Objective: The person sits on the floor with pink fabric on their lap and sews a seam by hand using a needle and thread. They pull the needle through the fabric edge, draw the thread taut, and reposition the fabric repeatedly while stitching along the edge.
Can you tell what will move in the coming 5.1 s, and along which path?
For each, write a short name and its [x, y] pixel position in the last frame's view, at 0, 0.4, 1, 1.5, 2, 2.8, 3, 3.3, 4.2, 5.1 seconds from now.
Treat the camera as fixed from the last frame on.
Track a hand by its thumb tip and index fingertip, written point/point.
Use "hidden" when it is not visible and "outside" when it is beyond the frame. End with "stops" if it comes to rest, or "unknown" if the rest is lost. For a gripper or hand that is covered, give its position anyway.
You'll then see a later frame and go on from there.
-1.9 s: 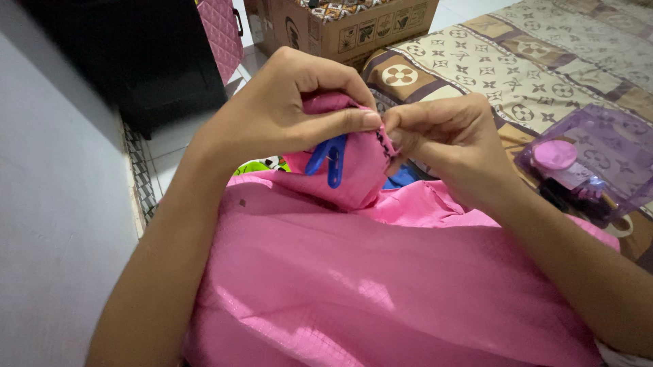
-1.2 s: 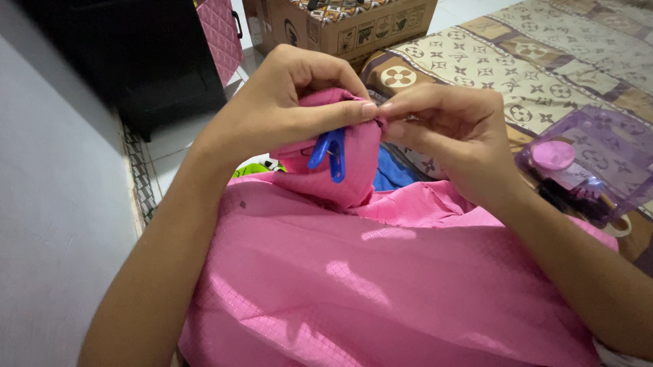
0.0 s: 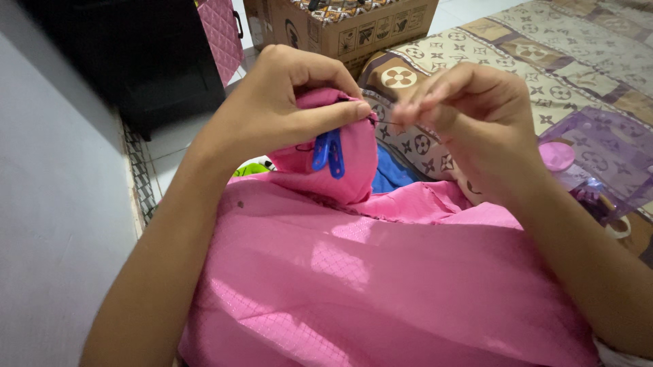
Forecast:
needle with black thread: [406, 122] [480, 209] [378, 139] [376, 143] [374, 144] [384, 133] [392, 132] [395, 131] [400, 112] [433, 67]
blue clothespin: [330, 152] [326, 145] [324, 144] [328, 152] [328, 169] [325, 167] [327, 171] stops
left hand: [363, 113]/[357, 104] [357, 103]/[350, 94] [361, 102]/[355, 90] [364, 116]/[364, 98] [362, 142]/[363, 130] [361, 142]/[354, 137] [362, 147]/[355, 145] stops
right hand: [429, 113]/[428, 118] [487, 168]/[447, 125] [396, 137]/[401, 113] [391, 140]/[397, 117] [389, 138]/[400, 110] [403, 107]/[383, 109] [408, 106]/[391, 108] [412, 124]/[394, 113] [415, 103]/[414, 102] [448, 58]/[447, 61]

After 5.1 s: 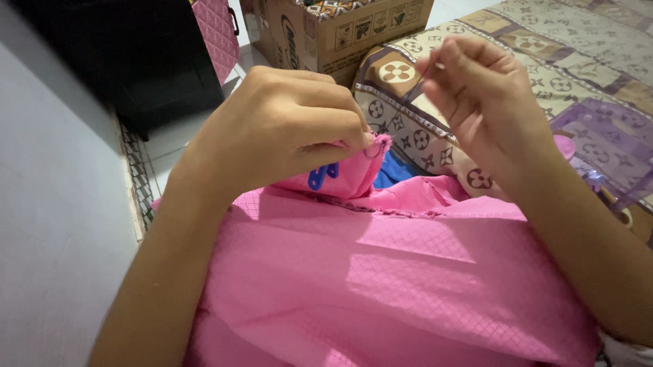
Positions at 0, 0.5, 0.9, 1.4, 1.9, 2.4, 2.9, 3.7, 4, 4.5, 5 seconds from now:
pink fabric: [377, 263] [378, 263] [379, 263] [378, 264] [379, 264] [377, 264] [366, 271] [355, 282] [350, 277] [349, 281] [354, 276]
needle with black thread: [431, 63] [491, 14] [395, 117] [385, 124] [380, 131] [380, 128] hidden hidden [367, 186] [387, 198] [458, 207]
blue clothespin: [322, 174] [323, 177] [327, 177] [322, 175] [325, 174] [330, 173] [330, 220] [331, 261] [338, 259] stops
left hand: [361, 145]/[352, 141] [357, 145]/[346, 141] [355, 138]/[355, 135] [350, 138]/[355, 135] [358, 141]/[359, 129] [370, 140]/[365, 125] [359, 162]/[357, 157] [345, 191]/[334, 194] [349, 193]/[337, 192] [357, 211]/[341, 204] [347, 205]/[334, 204]
right hand: [447, 53]/[445, 57] [512, 5]/[517, 12] [411, 105]/[406, 108] [399, 120]/[393, 122] [397, 131]/[389, 130] [394, 140]/[387, 135] [406, 168]/[426, 121] [545, 185]/[557, 154] [439, 208]/[445, 181] [390, 201]/[395, 200] [520, 187]/[507, 192]

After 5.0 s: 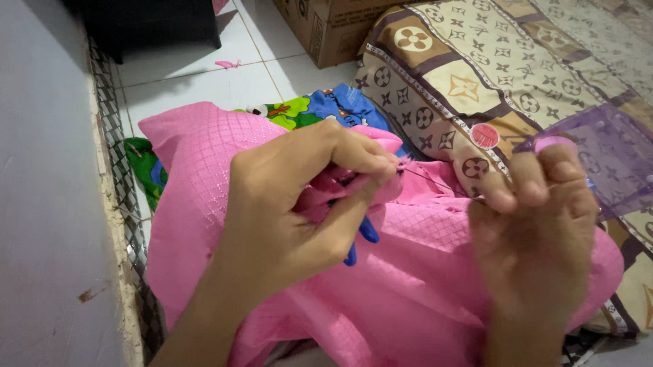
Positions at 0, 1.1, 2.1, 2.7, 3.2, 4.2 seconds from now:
pink fabric: [377, 257] [392, 241] [397, 243] [396, 246] stops
needle with black thread: [490, 199] [400, 197] [401, 201] [401, 207] [394, 212] [405, 202]
left hand: [381, 177]/[369, 173] [389, 192]/[382, 207] [390, 198]/[382, 210] [388, 212]/[383, 219] [393, 204]/[384, 213] [373, 160]/[409, 113]
right hand: [569, 190]/[550, 193] [424, 201]/[470, 170] [419, 200]/[464, 172] [413, 202]/[456, 179] [400, 216]/[438, 172] [405, 213]/[445, 173]

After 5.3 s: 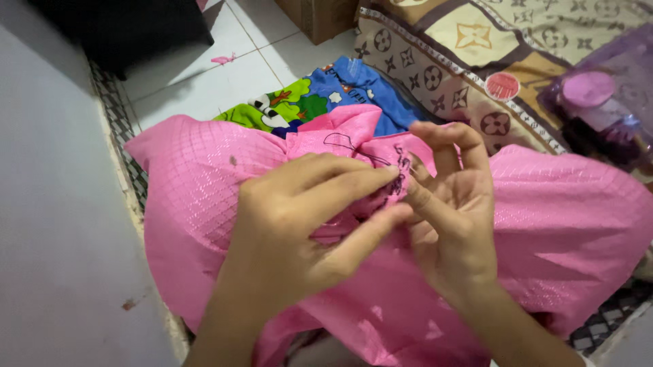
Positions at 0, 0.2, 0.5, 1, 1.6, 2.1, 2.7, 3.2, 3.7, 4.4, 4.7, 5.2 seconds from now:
pink fabric: [383, 255] [389, 242] [403, 240] [399, 240] [405, 242] [402, 242] [384, 254] [382, 254] [379, 252] [377, 256] [376, 258] [379, 262]
needle with black thread: [402, 181] [400, 176] [402, 178] [397, 187] [395, 178] [472, 66] hidden hidden hidden [384, 160] [390, 133] [415, 93]
blue clothespin: hidden hidden hidden hidden hidden [372, 243] [353, 264] [357, 263] [353, 262] [350, 269] [350, 271] [328, 246]
left hand: [389, 208]/[382, 177] [389, 197]/[397, 182] [381, 201]/[391, 184] [393, 203]/[388, 187] [392, 208]/[394, 194] [378, 193]/[369, 171] [369, 190]/[355, 174] [366, 196]/[345, 175] [364, 191]/[338, 174] [365, 194]/[343, 179] [366, 193]/[343, 179] [358, 167]/[360, 153]
right hand: [410, 184]/[444, 132] [408, 184]/[429, 121] [418, 178]/[430, 128] [408, 192]/[412, 135] [415, 169]/[407, 137] [507, 62]/[515, 21] [499, 24]/outside [507, 114]/[471, 94] [461, 30]/outside [396, 163]/[387, 157] [403, 128]/[400, 120] [429, 94]/[424, 86]

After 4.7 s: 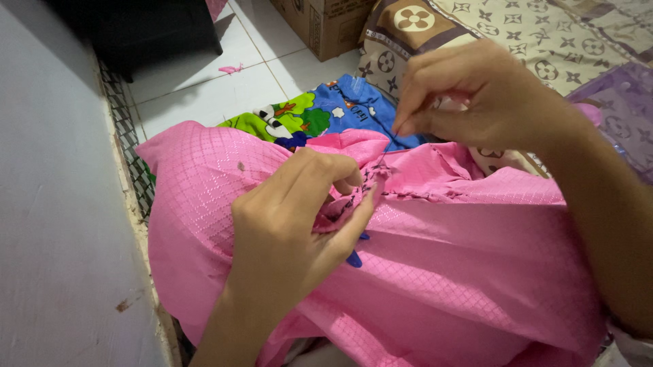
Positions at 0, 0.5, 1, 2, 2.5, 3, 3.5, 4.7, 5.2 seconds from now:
pink fabric: [380, 247] [382, 251] [394, 244] [394, 244] [394, 244] [394, 244] [394, 244] [384, 233] [395, 233]
needle with black thread: [394, 137] [419, 101] [432, 59] [457, 54] outside [417, 18] [454, 16] [513, 4] [472, 12]
blue clothespin: [357, 252] [337, 231] [301, 134] [301, 134] [301, 134] [301, 134] [301, 134] hidden hidden
left hand: [371, 190]/[350, 174] [365, 165]/[367, 152] [422, 107]/[414, 86] outside [398, 98]/[398, 101] [400, 50]/[396, 58] [415, 48]/[406, 43] [356, 50]/[349, 48] [371, 62]/[364, 53]
right hand: [407, 133]/[404, 125] [431, 103]/[427, 95] [440, 62]/[440, 55] [467, 51]/[462, 50] outside outside outside outside/[517, 4] [480, 17]/[485, 24]

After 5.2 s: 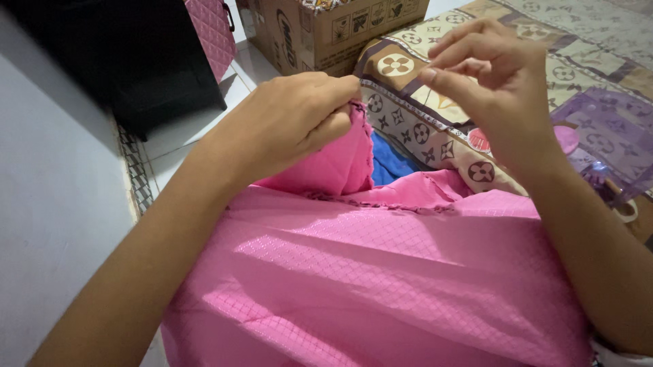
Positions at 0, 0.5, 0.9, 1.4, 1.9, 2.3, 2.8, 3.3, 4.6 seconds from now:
needle with black thread: [424, 69] [413, 103] [393, 124] [387, 138] [383, 139] [401, 135] [395, 136] [388, 139] [383, 128]
left hand: [345, 116]/[339, 108] [360, 132]/[353, 119] [354, 129]/[346, 118] [360, 144]/[342, 140] [360, 153]/[345, 145] [367, 149]/[348, 143] [366, 143]/[358, 135] [375, 146]/[360, 131] [372, 131]/[367, 115]
right hand: [432, 72]/[436, 78] [430, 91]/[424, 96] [407, 108]/[407, 113] [422, 131]/[429, 141] [417, 134]/[428, 145] [415, 123]/[421, 133] [412, 123]/[413, 129] [401, 125]/[400, 134] [383, 141]/[388, 138]

